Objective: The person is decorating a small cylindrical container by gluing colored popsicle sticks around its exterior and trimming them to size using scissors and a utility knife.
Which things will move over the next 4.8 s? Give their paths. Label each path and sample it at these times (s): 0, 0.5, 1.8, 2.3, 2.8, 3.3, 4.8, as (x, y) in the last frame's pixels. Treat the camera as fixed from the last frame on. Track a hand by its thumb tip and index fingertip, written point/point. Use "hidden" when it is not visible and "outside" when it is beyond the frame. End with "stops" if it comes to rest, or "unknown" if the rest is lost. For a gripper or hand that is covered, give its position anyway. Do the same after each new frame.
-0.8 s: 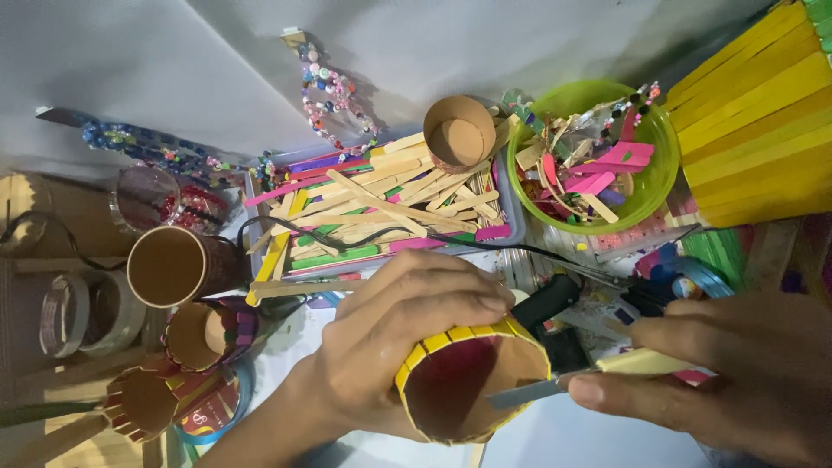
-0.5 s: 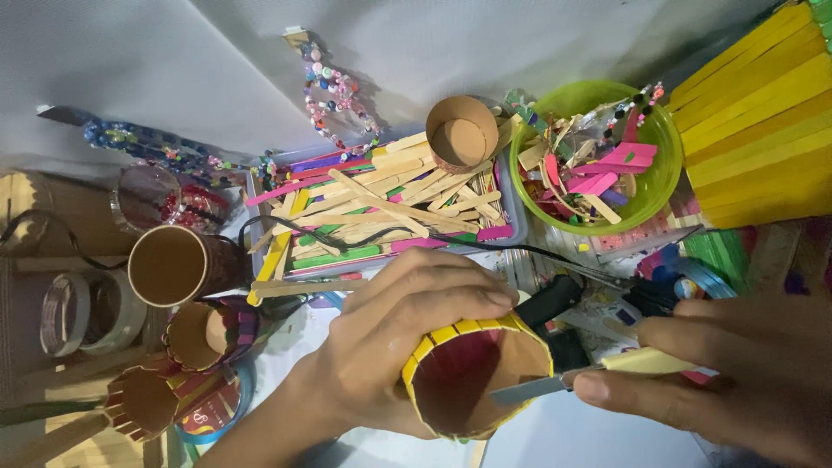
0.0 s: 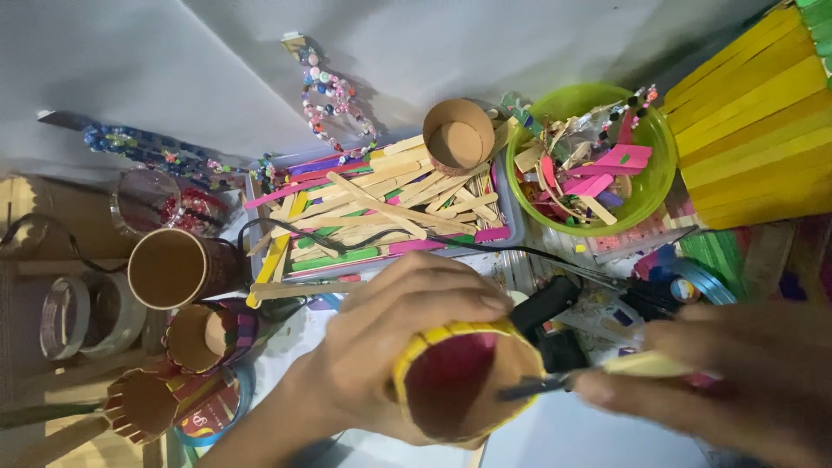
cup covered in yellow popsicle sticks: (467, 380) (463, 392) (455, 404) (464, 394) stops
utility knife with pale yellow handle: (611, 371) (605, 384) (646, 353) (604, 377) (587, 396) (589, 385) (590, 385)
left hand: (509, 416)/(487, 309) (494, 445)/(485, 319) (470, 453)/(483, 330) (486, 440)/(496, 333) (485, 451)/(500, 332) (485, 437)/(497, 329) (473, 437)/(496, 335)
right hand: (667, 461)/(589, 365) outside/(580, 387) (698, 397)/(627, 357) outside/(578, 385) outside/(555, 402) (656, 464)/(570, 390) outside/(563, 391)

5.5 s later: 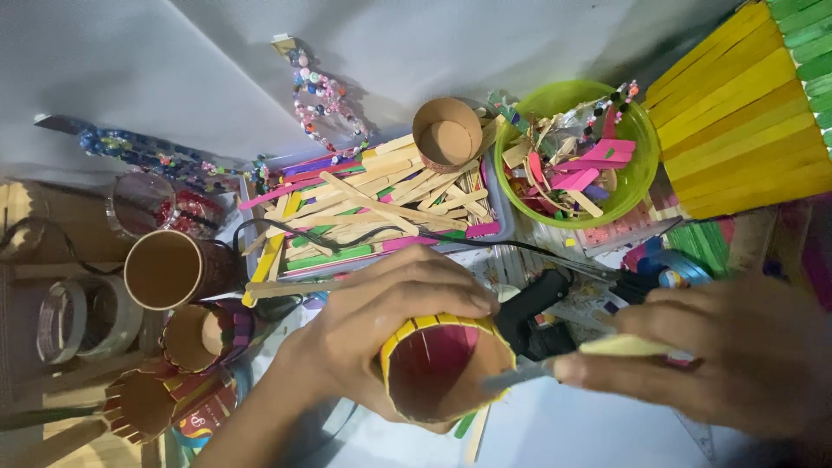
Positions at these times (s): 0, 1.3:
cup covered in yellow popsicle sticks: (447, 367) (497, 347)
utility knife with pale yellow handle: (588, 354) (585, 328)
left hand: (466, 425)/(480, 312) (481, 361)/(521, 276)
right hand: (642, 361)/(569, 367) (546, 354)/(538, 338)

